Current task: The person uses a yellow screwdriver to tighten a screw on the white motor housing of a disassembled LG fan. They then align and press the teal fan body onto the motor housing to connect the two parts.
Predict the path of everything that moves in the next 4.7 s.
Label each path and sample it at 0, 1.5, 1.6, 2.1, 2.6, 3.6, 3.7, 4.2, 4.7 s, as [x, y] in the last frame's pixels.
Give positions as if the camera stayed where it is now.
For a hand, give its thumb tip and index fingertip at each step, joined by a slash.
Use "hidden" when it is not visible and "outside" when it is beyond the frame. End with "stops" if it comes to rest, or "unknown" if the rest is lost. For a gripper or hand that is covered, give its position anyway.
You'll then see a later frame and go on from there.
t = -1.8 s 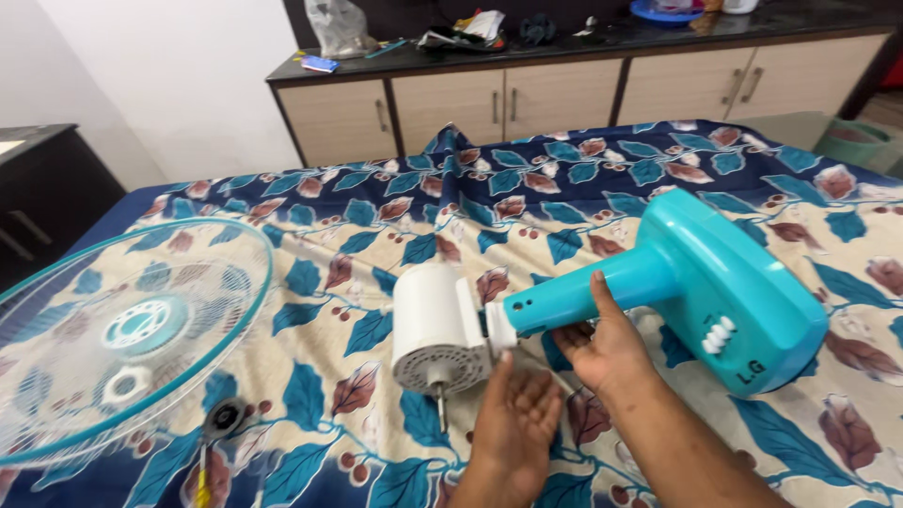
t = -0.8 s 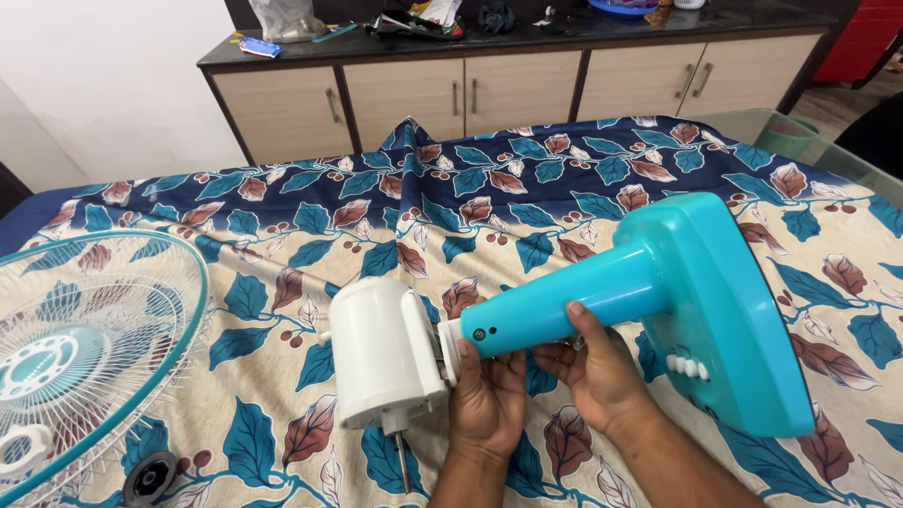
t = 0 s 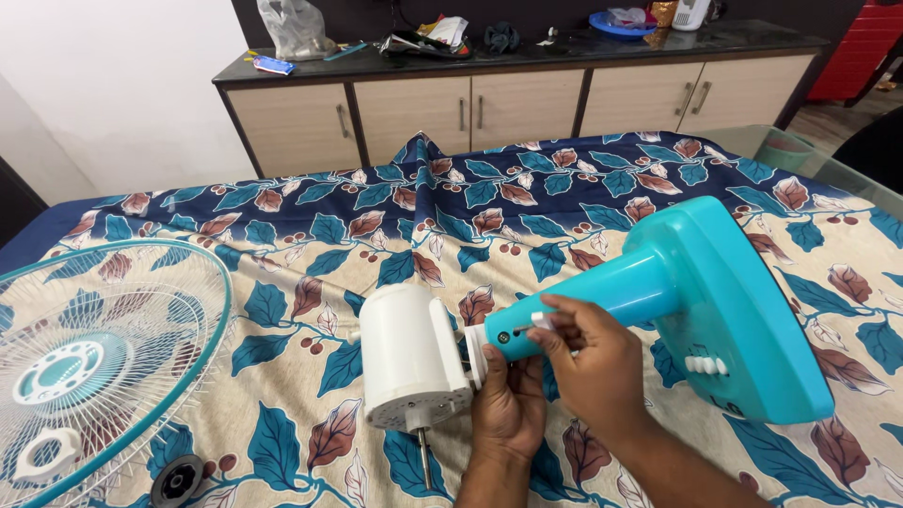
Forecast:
white wing-head screw: [540, 323] [516, 351] [523, 355] [523, 354] [523, 353] [523, 351] [524, 352] [519, 355] [518, 346]
left hand: [488, 349]/[500, 327] [486, 358]/[501, 327] [488, 363]/[494, 328] [489, 360]/[502, 327] [486, 356]/[510, 331] [489, 362]/[492, 327] [488, 354]/[501, 326] [491, 358]/[502, 329] [488, 359]/[520, 356]
right hand: [532, 331]/[546, 313] [514, 320]/[520, 311] [518, 332]/[530, 315] [523, 322]/[530, 304] [513, 338]/[510, 293] [543, 331]/[540, 307] [518, 358]/[525, 320] [530, 330]/[542, 289] [518, 339]/[522, 302]

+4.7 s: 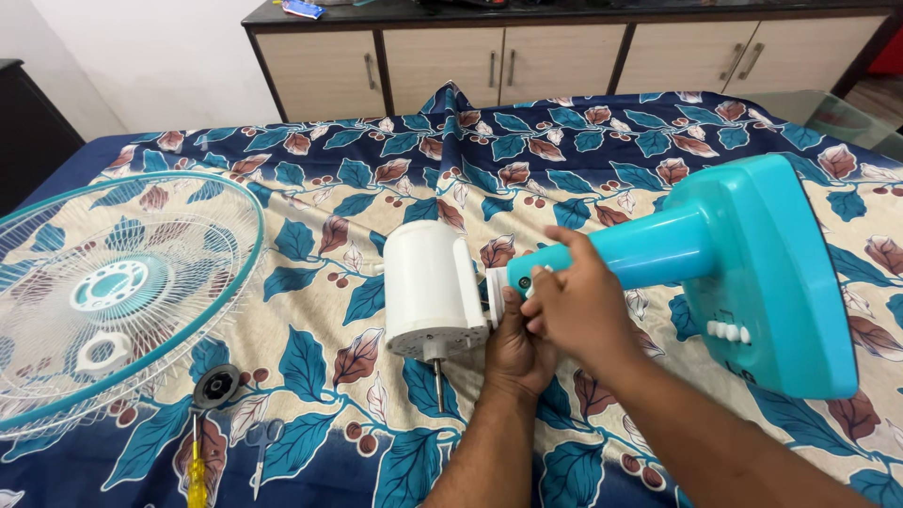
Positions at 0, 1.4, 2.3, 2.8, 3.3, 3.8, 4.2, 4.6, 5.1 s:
teal fan body with white motor housing: [635, 254] [639, 256] [669, 257] [656, 258] stops
left hand: [506, 299]/[537, 297] [515, 296]/[534, 277] [548, 373]/[535, 342] [457, 391]/[384, 321] [461, 399]/[385, 319] stops
right hand: [537, 278]/[543, 245] [546, 304]/[541, 280] [581, 318]/[551, 252] [561, 314]/[551, 257] [558, 309]/[559, 269] [555, 309]/[548, 255] [556, 308]/[557, 257] [558, 309]/[551, 265] [554, 309]/[557, 271]

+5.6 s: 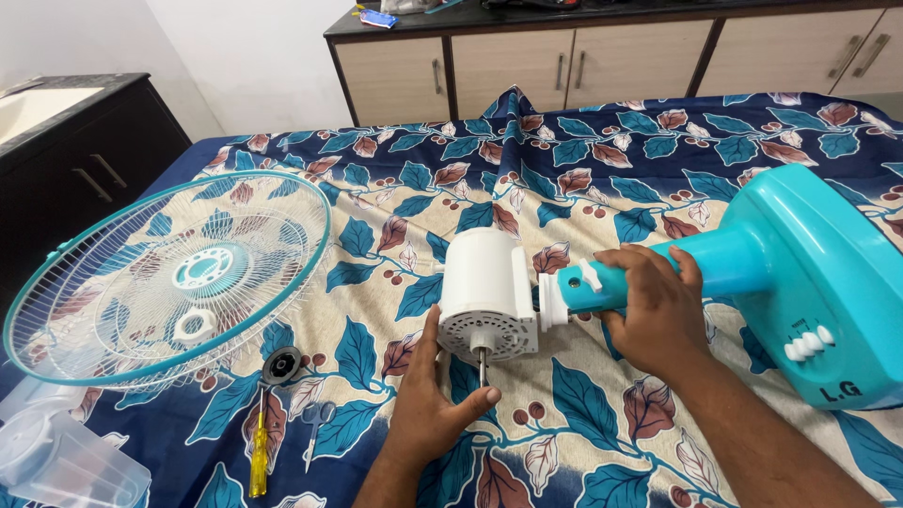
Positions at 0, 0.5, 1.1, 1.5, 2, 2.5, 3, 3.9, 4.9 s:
teal fan body with white motor housing: [707, 265] [707, 267] [704, 266] [705, 266] [704, 268] [703, 267] [703, 267] [698, 268] [681, 268]
right hand: [595, 308]/[603, 261] [594, 313]/[595, 260] [592, 310]/[606, 278] [589, 311]/[599, 271] [592, 315]/[590, 267] [590, 308]/[604, 272] [605, 314]/[594, 261] [585, 285]/[573, 267] [577, 276]/[597, 273]

